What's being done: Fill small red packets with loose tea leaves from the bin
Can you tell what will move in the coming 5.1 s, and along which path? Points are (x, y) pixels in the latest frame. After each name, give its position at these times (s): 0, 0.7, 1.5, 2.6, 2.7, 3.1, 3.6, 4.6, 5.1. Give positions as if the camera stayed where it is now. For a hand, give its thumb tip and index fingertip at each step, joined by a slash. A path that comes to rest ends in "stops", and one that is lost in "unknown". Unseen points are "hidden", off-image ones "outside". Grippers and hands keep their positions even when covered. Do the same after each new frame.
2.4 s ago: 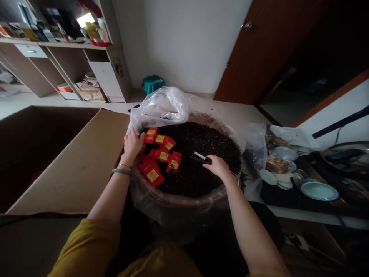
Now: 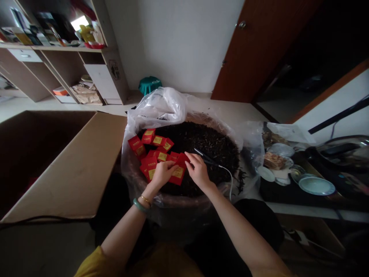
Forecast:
red packet with yellow label: (178, 170) (179, 172) (180, 173) (183, 170) (183, 167) (181, 169) (174, 166) (172, 163) (171, 163)
left hand: (177, 165)/(175, 170) (177, 168)/(180, 166) (180, 168)/(182, 171) (180, 176)/(182, 160) (181, 176)/(182, 161) (178, 175)/(180, 162) (176, 170)/(174, 159) (174, 168)/(170, 157) (174, 168)/(170, 157)
right hand: (187, 161)/(183, 152) (184, 164)/(186, 168) (184, 171)/(185, 177) (183, 162)/(173, 168) (179, 165)/(172, 167) (181, 164)/(175, 171) (210, 186)/(203, 164) (192, 175)/(183, 159) (186, 174)/(179, 169)

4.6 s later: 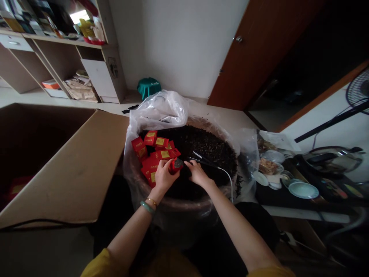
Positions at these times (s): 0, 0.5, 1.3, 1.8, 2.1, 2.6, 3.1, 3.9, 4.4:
left hand: (177, 170)/(173, 159) (177, 170)/(173, 159) (177, 171)/(173, 161) (176, 169)/(171, 157) (175, 168)/(170, 156) (176, 168)/(171, 157) (175, 170)/(170, 157) (182, 175)/(180, 169) (180, 175)/(181, 167)
right hand: (193, 178)/(184, 162) (188, 177)/(180, 171) (180, 164)/(175, 156) (186, 158)/(178, 158) (177, 182)/(174, 168) (189, 167)/(187, 164) (179, 162)/(175, 157) (184, 173)/(184, 173) (182, 172)/(180, 163)

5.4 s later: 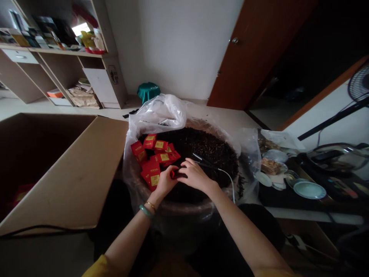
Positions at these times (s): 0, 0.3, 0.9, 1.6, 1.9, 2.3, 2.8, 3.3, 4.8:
black handheld heat sealer: (204, 162) (204, 162) (204, 162) (204, 162) (204, 162) (198, 160) (197, 162) (185, 166) (182, 169)
red packet with yellow label: (174, 175) (173, 173) (176, 182) stops
left hand: (178, 177)/(178, 169) (177, 173)/(178, 166) (175, 166)/(176, 169) (179, 170)/(179, 170) (180, 171)/(181, 169) (182, 173)/(180, 172) (182, 174)/(181, 173) (182, 174)/(181, 173) (178, 169)/(178, 167)
right hand: (178, 179)/(178, 176) (177, 171)/(177, 172) (179, 167)/(181, 164) (177, 170)/(179, 171) (178, 169)/(179, 169) (194, 164)/(193, 155) (199, 168)/(201, 161) (187, 168)/(186, 164) (180, 173)/(180, 172)

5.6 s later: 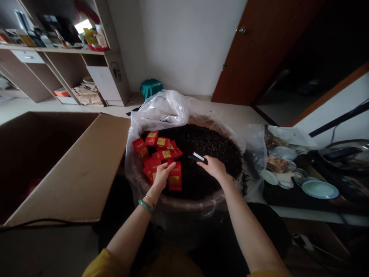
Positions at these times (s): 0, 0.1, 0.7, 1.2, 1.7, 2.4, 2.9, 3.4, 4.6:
red packet with yellow label: (175, 177) (175, 177) (182, 176) (163, 152) stops
red packet with yellow label: (152, 172) (152, 172) (152, 172) (159, 177) (162, 174) (176, 177) (184, 165) (183, 167) (181, 168)
left hand: (176, 163)/(175, 166) (175, 162)/(175, 166) (186, 172)/(185, 171) (161, 163)/(149, 152) (163, 166)/(161, 162) (176, 172)/(178, 166) (179, 169)/(179, 170) (176, 170)/(177, 170) (177, 174)/(180, 161)
right hand: (198, 162)/(202, 159) (201, 163)/(205, 161) (187, 160)/(185, 163) (187, 161)/(183, 160) (182, 166)/(179, 160) (180, 169)/(181, 175) (186, 166)/(190, 172) (182, 170)/(184, 172) (186, 159)/(172, 170)

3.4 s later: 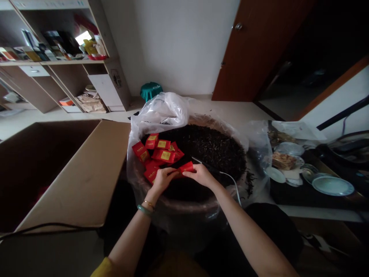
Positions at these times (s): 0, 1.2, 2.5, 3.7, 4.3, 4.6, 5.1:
red packet with yellow label: (184, 168) (182, 170) (172, 166) (174, 169) (176, 170) (177, 174) (176, 163)
left hand: (178, 172)/(179, 172) (179, 176)/(181, 163) (174, 169)/(171, 159) (178, 171)/(176, 167) (179, 166)/(179, 167) (176, 164)/(176, 164) (180, 170)/(173, 159)
right hand: (183, 172)/(185, 174) (186, 160)/(173, 172) (175, 183)/(173, 168) (176, 158)/(173, 156) (182, 162)/(175, 160) (182, 175)/(169, 158) (178, 158)/(175, 148)

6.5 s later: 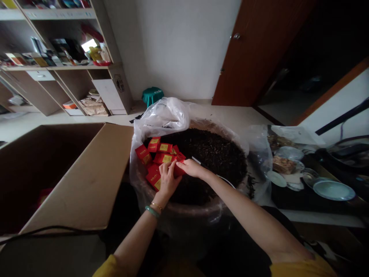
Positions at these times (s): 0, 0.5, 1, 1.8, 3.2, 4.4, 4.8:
red packet with yellow label: (179, 168) (180, 171) (172, 168) (171, 167) (171, 169) (178, 179) (176, 170)
left hand: (178, 173)/(176, 160) (182, 174)/(179, 163) (175, 168)/(169, 161) (174, 168)/(167, 160) (176, 168)/(167, 161) (175, 166)/(174, 167) (177, 170)/(174, 162)
right hand: (176, 163)/(179, 171) (177, 166)/(177, 173) (184, 166)/(181, 160) (183, 176)/(179, 174) (183, 158)/(181, 159) (180, 165)/(181, 165) (182, 170)/(176, 166)

